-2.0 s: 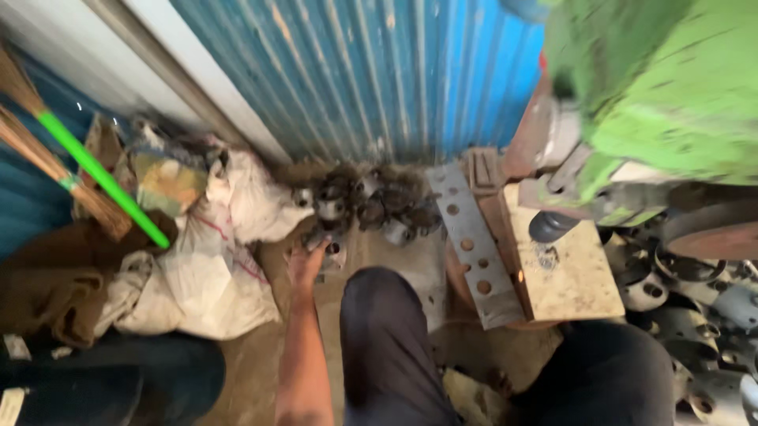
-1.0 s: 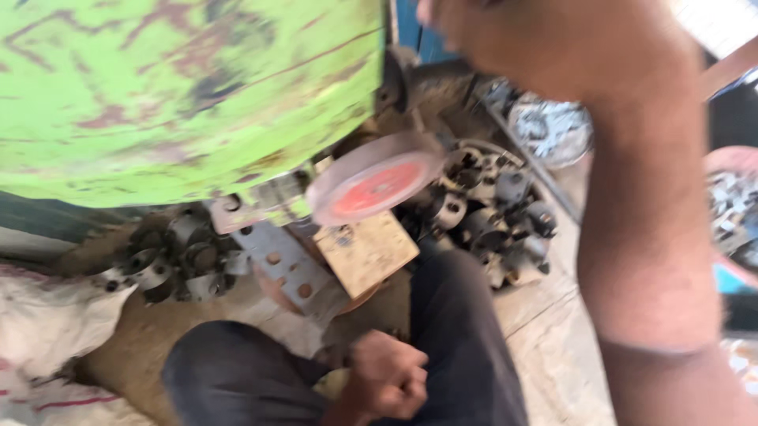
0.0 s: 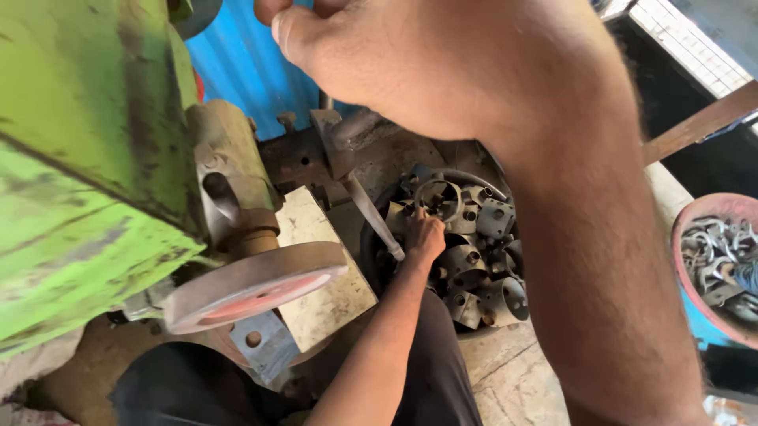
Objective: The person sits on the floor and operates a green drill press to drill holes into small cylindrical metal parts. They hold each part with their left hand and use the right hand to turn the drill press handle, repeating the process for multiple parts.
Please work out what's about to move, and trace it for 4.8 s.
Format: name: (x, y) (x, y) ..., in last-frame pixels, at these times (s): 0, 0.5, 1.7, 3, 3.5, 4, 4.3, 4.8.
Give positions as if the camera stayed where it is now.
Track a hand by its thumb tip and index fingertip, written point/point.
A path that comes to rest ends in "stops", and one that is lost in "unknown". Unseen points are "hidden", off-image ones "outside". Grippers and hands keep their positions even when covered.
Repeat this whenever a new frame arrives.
metal cylinder part with holes: (437, 200) hidden (146, 386) outside (78, 425) outside outside outside
drill press feed handle with black grips: (346, 166) (357, 136) (426, 79) (377, 150) (382, 147) (377, 147) (383, 141) (380, 137)
left hand: (437, 233)/(438, 232) (451, 295)/(463, 296) (223, 327)/(187, 306) (286, 308)/(242, 256) stops
right hand: (314, 19)/(353, 36) outside/(332, 3) (391, 93)/(382, 71) (405, 226)/(380, 204) (396, 217)/(379, 200) (391, 215)/(375, 193) (416, 211)/(392, 159) (397, 213)/(379, 182)

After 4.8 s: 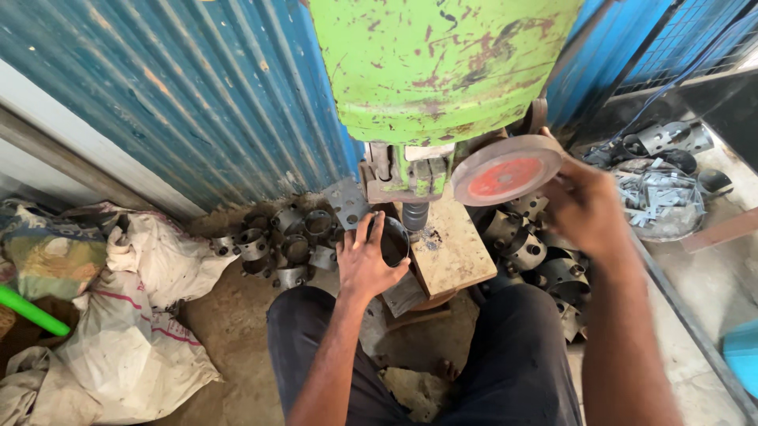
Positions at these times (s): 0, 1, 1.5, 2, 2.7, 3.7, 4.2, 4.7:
drill press feed handle with black grips: (541, 121) (549, 113) (544, 98) (569, 94) (548, 98) (551, 98) (550, 100) (545, 113)
right hand: (542, 182)/(530, 157) (545, 172)/(530, 179) (542, 177)/(527, 175) (554, 181)/(540, 174) (546, 176)/(538, 196) (545, 178)/(530, 175) (544, 174)/(528, 175) (573, 177)/(561, 165)

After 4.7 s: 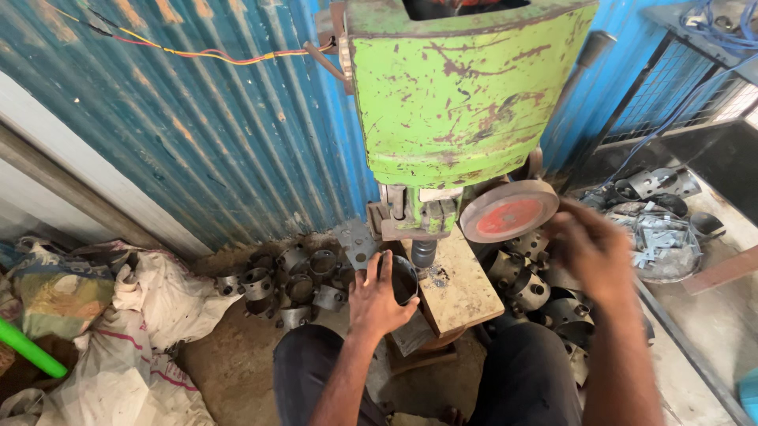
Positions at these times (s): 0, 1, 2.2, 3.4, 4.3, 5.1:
drill press feed handle with black grips: (537, 159) (545, 176) (537, 162) stops
right hand: (566, 216)/(554, 205) (572, 204)/(564, 188) (547, 224)/(545, 206) (542, 214)/(532, 226) (541, 210)/(529, 220) (541, 210)/(529, 219)

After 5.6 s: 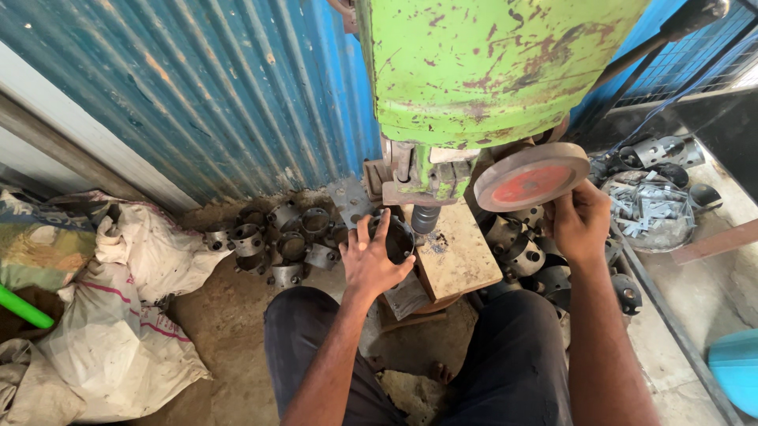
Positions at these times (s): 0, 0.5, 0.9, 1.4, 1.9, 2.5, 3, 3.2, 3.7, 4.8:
drill press feed handle with black grips: (564, 123) (564, 123) (561, 124) (566, 127) (566, 118) (560, 122) (600, 141) (602, 144) (581, 149) (561, 127)
left hand: (409, 261)/(385, 211) (409, 261)/(385, 211) (409, 261)/(384, 211) (409, 262)/(386, 211) (411, 262)/(386, 212) (410, 264)/(385, 214) (385, 293)/(409, 224) (406, 271)/(386, 209) (410, 261)/(397, 212) (408, 262)/(395, 214)
right hand: (559, 179)/(545, 188) (558, 177)/(543, 189) (560, 177)/(546, 194) (560, 178)/(546, 191) (559, 179)/(543, 188) (573, 183)/(561, 169) (692, 137)/(624, 145) (684, 153)/(620, 150) (624, 185)/(597, 157) (585, 176)/(572, 149)

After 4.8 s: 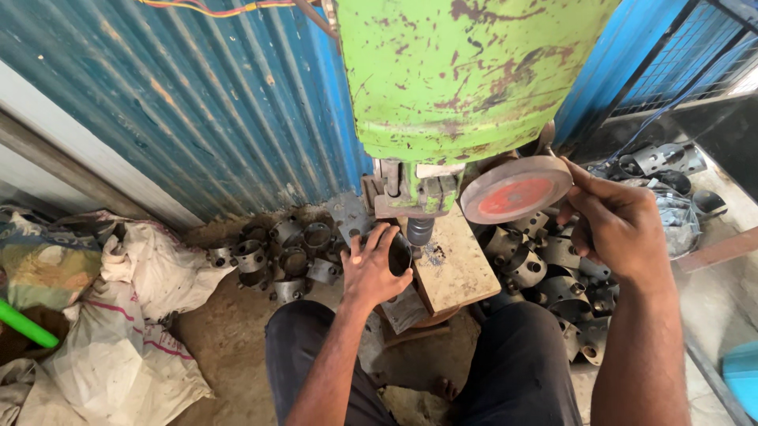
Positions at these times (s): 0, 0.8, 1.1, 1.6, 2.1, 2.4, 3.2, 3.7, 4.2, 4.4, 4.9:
right hand: (575, 189)/(562, 163) (555, 199)/(542, 187) (552, 198)/(543, 184) (553, 197)/(536, 210) (556, 195)/(535, 209) (559, 193)/(535, 211) (554, 193)/(534, 204) (549, 193)/(533, 201) (545, 193)/(529, 199) stops

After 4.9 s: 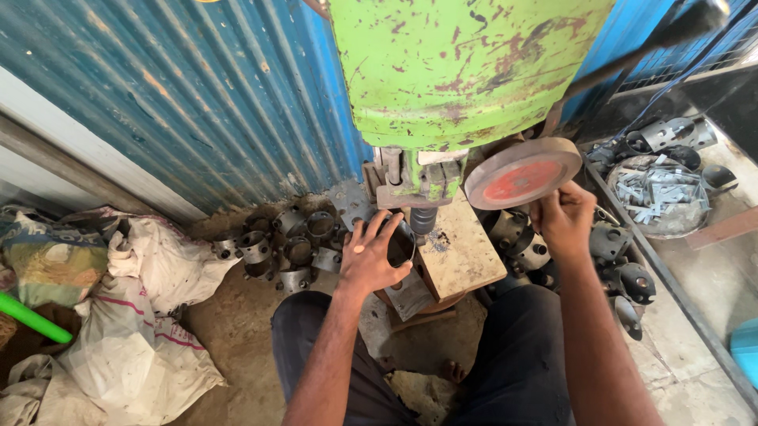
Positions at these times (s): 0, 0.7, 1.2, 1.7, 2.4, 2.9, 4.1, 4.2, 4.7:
drill press feed handle with black grips: (554, 117) (586, 147) (584, 161) (585, 180) (584, 187) (565, 133) (578, 119) (574, 118) (560, 122)
left hand: (405, 267)/(398, 216) (405, 255)/(372, 200) (408, 263)/(389, 210) stops
right hand: (545, 180)/(530, 190) (677, 161)/(598, 150) (622, 185)/(595, 149) (597, 184)/(577, 153) (593, 185)/(576, 154) (567, 186)/(549, 191) (559, 177)/(549, 184) (557, 175)/(549, 180) (555, 173)/(547, 178)

